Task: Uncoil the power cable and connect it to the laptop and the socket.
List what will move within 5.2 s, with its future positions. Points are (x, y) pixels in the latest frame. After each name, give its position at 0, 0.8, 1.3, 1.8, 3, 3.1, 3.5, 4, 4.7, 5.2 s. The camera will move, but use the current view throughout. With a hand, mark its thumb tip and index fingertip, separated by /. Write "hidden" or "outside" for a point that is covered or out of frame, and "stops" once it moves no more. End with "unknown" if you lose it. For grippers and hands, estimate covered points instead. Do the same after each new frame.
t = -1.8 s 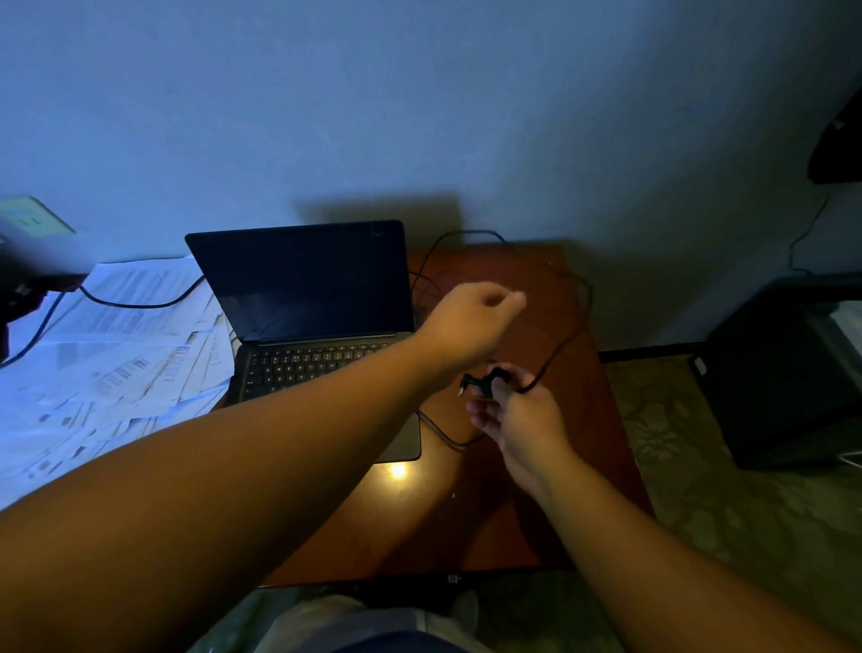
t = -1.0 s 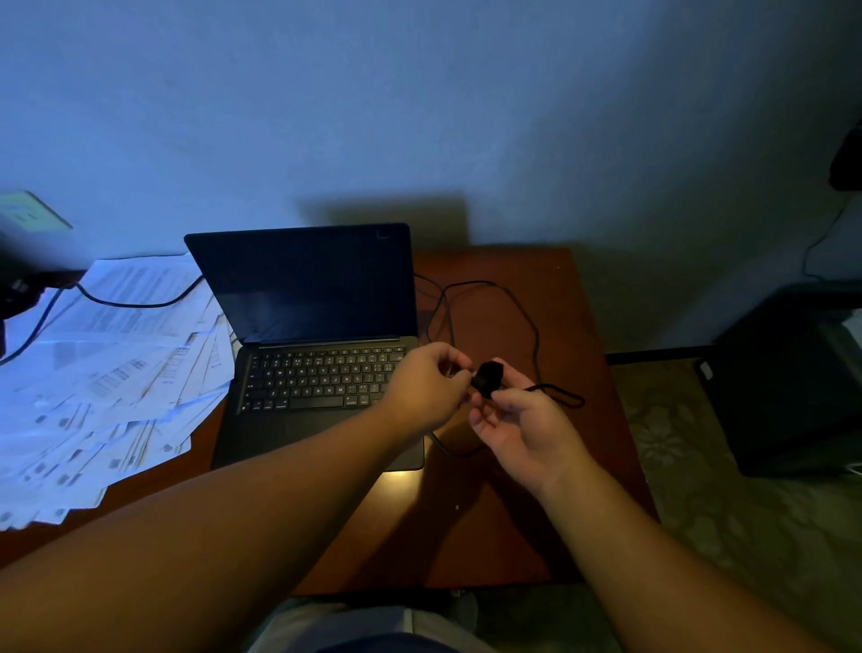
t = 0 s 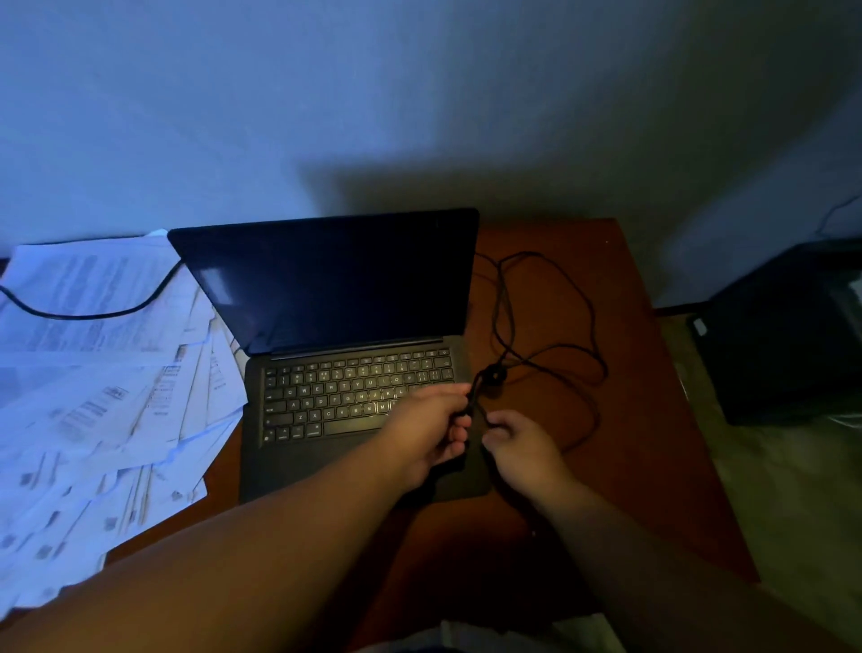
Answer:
black power cable: (496, 374) (515, 334) (490, 304) (494, 306) (502, 314) (501, 314) (509, 309) (514, 293) (491, 263) (432, 246)
black laptop: (353, 347) (353, 347) (358, 345) (357, 344) (359, 344) (361, 344) (360, 340) (341, 331) (307, 321) (237, 318)
left hand: (460, 403)/(472, 392) (513, 405)/(514, 401) (495, 453)/(478, 422) (475, 485)/(482, 429) (478, 474)/(487, 436) (475, 477)/(490, 434) (488, 457)/(479, 411) (476, 440)/(454, 360) (420, 433)/(391, 356) (303, 442)/(286, 340)
right hand: (486, 435)/(483, 423) (517, 401)/(514, 411) (483, 372)/(476, 366) (477, 366)/(473, 361) (489, 373)/(481, 366) (493, 373)/(486, 368) (495, 364)/(485, 360) (484, 340)/(473, 342) (432, 318)/(430, 321) (333, 297)/(341, 309)

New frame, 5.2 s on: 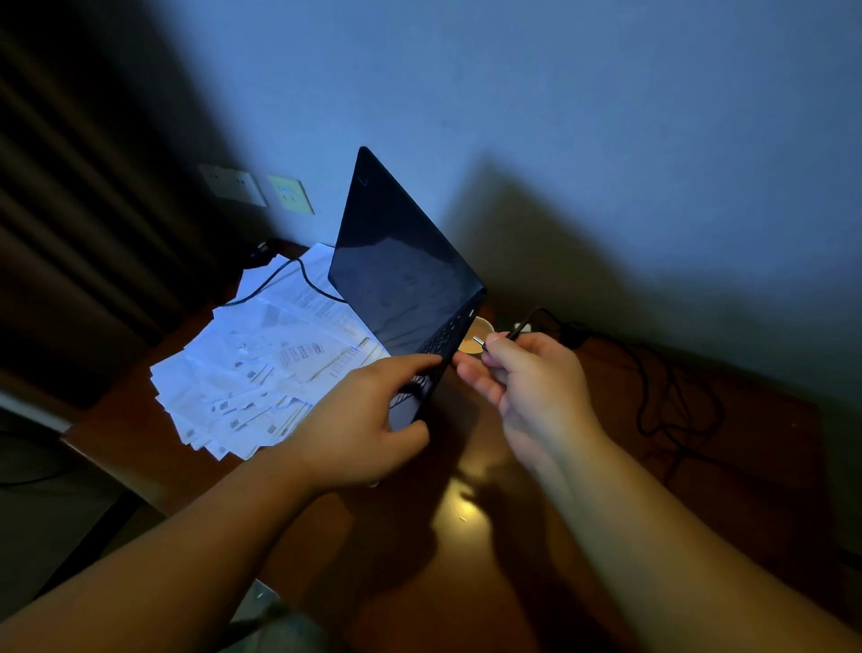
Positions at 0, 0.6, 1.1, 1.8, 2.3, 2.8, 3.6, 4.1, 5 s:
black power cable: (572, 333) (564, 313) (600, 326) (618, 382) (634, 446) (629, 449) (612, 431) (618, 434) (345, 289)
black laptop: (415, 330) (402, 327) (412, 337) (453, 360) (481, 396) (483, 402) (487, 395) stops
left hand: (420, 420)/(442, 352) (404, 413)/(426, 347) (425, 423)/(440, 357) (517, 481)/(526, 405) (535, 542)/(549, 478) (548, 545)/(564, 486) (562, 549)/(563, 501) (568, 559)/(556, 510) (473, 469)/(464, 425)
right hand: (486, 338)/(486, 348) (457, 322)/(462, 333) (471, 329)/(478, 338) (533, 388)/(538, 397) (573, 462)/(568, 460) (589, 489)/(588, 481) (592, 498)/(585, 477) (592, 499)/(585, 484) (522, 440)/(519, 425)

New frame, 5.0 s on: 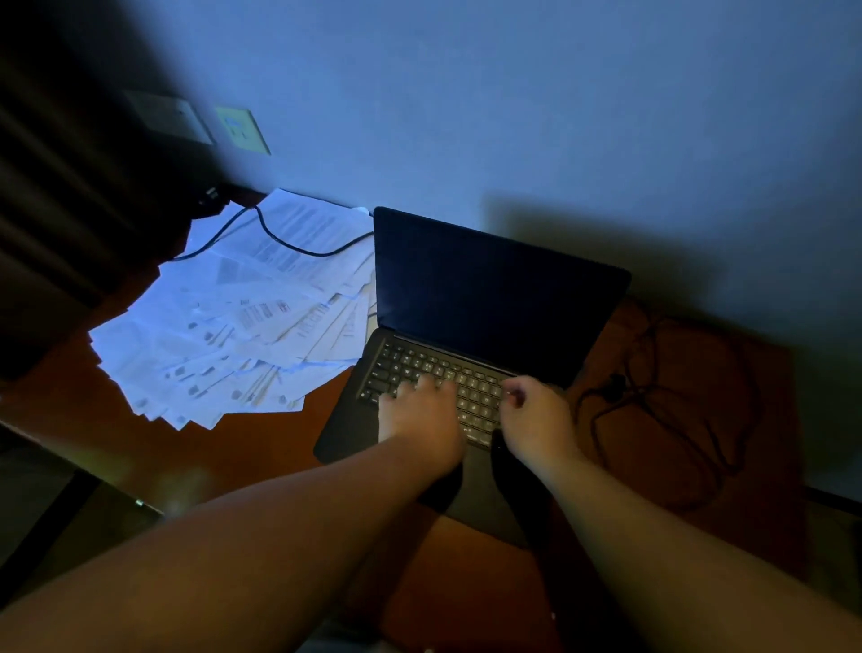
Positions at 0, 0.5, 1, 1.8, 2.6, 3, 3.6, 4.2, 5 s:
black power cable: (614, 389) (614, 389) (614, 389) (614, 389) (332, 248) (330, 251) (322, 214) stops
left hand: (458, 427)/(446, 383) (293, 337)/(297, 309) (185, 308)/(187, 294) (116, 247)/(129, 246) (197, 202)/(196, 206) (199, 202)/(193, 193) (163, 135)/(168, 156) (174, 133)/(192, 158) (185, 137)/(197, 156)
right hand: (508, 395)/(504, 380) (345, 332)/(349, 322) (249, 297)/(256, 283) (137, 253)/(148, 238) (182, 209)/(194, 189) (195, 217)/(204, 201) (206, 217)/(215, 208) (192, 205)/(205, 192) (203, 213)/(207, 196)

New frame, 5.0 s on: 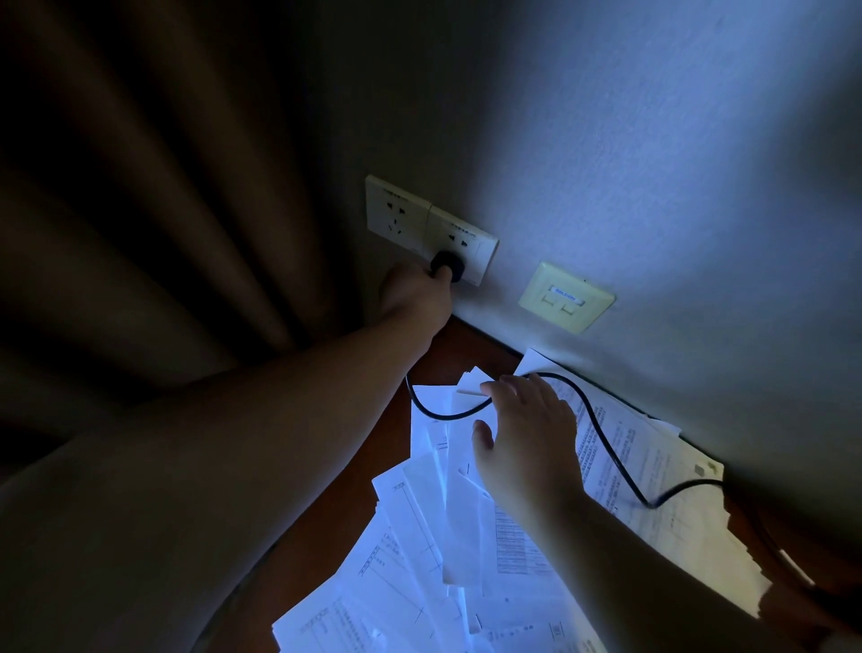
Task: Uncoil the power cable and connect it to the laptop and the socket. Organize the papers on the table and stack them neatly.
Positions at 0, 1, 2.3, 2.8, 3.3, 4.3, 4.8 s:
black power cable: (566, 381) (600, 441) stops
sheaf of printed papers: (519, 525) (519, 525) (519, 525) (519, 525) (519, 525) (519, 517) (540, 530)
left hand: (439, 266)/(437, 287) (486, 332)/(472, 296) outside/(551, 620) outside outside/(498, 609) (429, 560)/(455, 525) (434, 560)/(466, 528)
right hand: (481, 430)/(487, 397) (546, 486)/(547, 438) outside/(611, 616) outside outside (448, 591)/(493, 513) (474, 581)/(504, 523)

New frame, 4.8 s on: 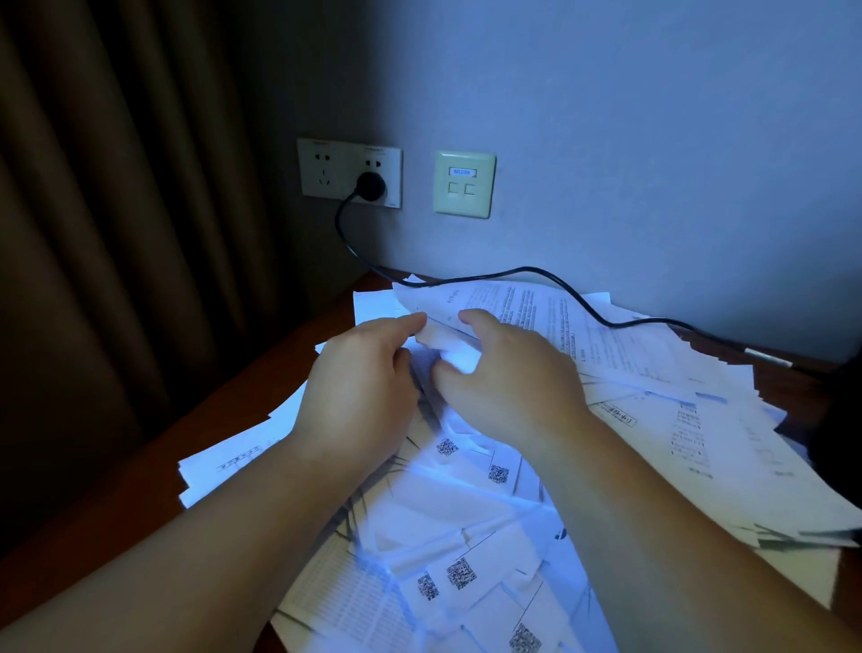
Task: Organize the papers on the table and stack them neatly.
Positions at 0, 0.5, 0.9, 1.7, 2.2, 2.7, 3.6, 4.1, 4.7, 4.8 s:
sheaf of printed papers: (505, 350) (495, 342) (483, 334) (481, 311) (523, 481) (542, 507) (572, 456) (593, 471) (579, 467) (572, 476)
left hand: (387, 345)/(414, 303) (410, 348)/(415, 299) (419, 391)/(444, 338) (525, 406)/(465, 295) (455, 512)/(509, 351) (349, 617)/(396, 455) (465, 485)/(482, 420) (479, 549)/(500, 447) (419, 460)/(429, 402) (426, 460)/(433, 401)
right hand: (436, 355)/(456, 309) (490, 339)/(498, 352) (503, 322)/(527, 331) (495, 273)/(555, 314) (497, 190)/(426, 275) (752, 523)/(778, 413) (807, 474)/(823, 431) (845, 499)/(853, 471) (859, 522)/(860, 486) (814, 508)/(801, 491)

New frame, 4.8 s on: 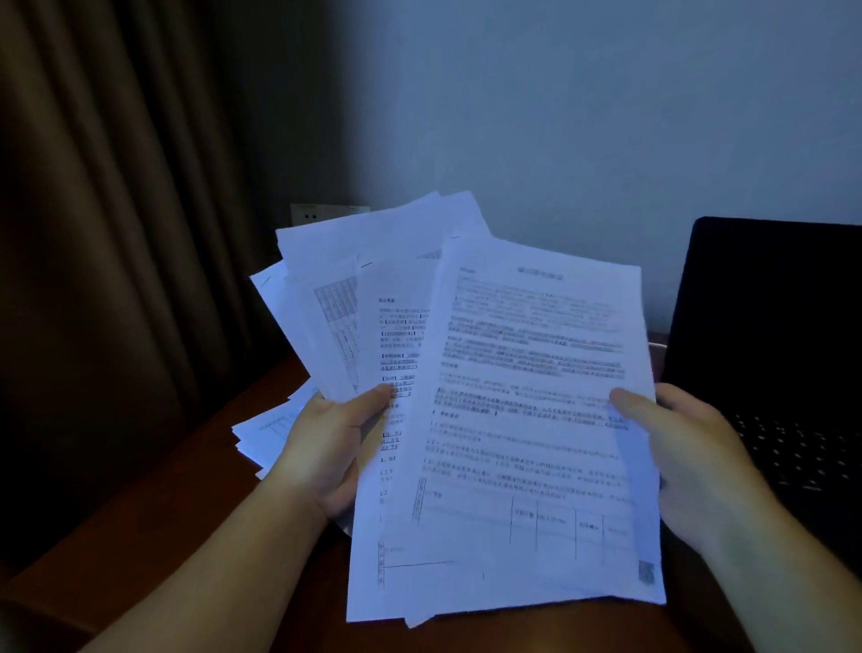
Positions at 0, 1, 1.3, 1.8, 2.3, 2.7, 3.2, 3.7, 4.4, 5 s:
sheaf of printed papers: (498, 417) (530, 430) (514, 434) (523, 423) (516, 442) (527, 426) (539, 411) (529, 424) (521, 393) (550, 425)
left hand: (392, 395)/(396, 364) (402, 422)/(411, 367) (414, 408)/(414, 368) (390, 382)/(404, 366) (394, 411)/(412, 377) (392, 390)/(403, 365) (391, 388)/(401, 363) (409, 405)/(418, 376) (428, 395)/(420, 359) (420, 447)/(404, 407)
right hand: (607, 395)/(600, 386) (631, 395)/(620, 382) (604, 408)/(600, 396) (643, 393)/(640, 386) (602, 408)/(588, 396) (618, 401)/(605, 384) (634, 398)/(626, 386) (614, 404)/(602, 387) (612, 380)/(598, 349) (648, 446)/(632, 405)

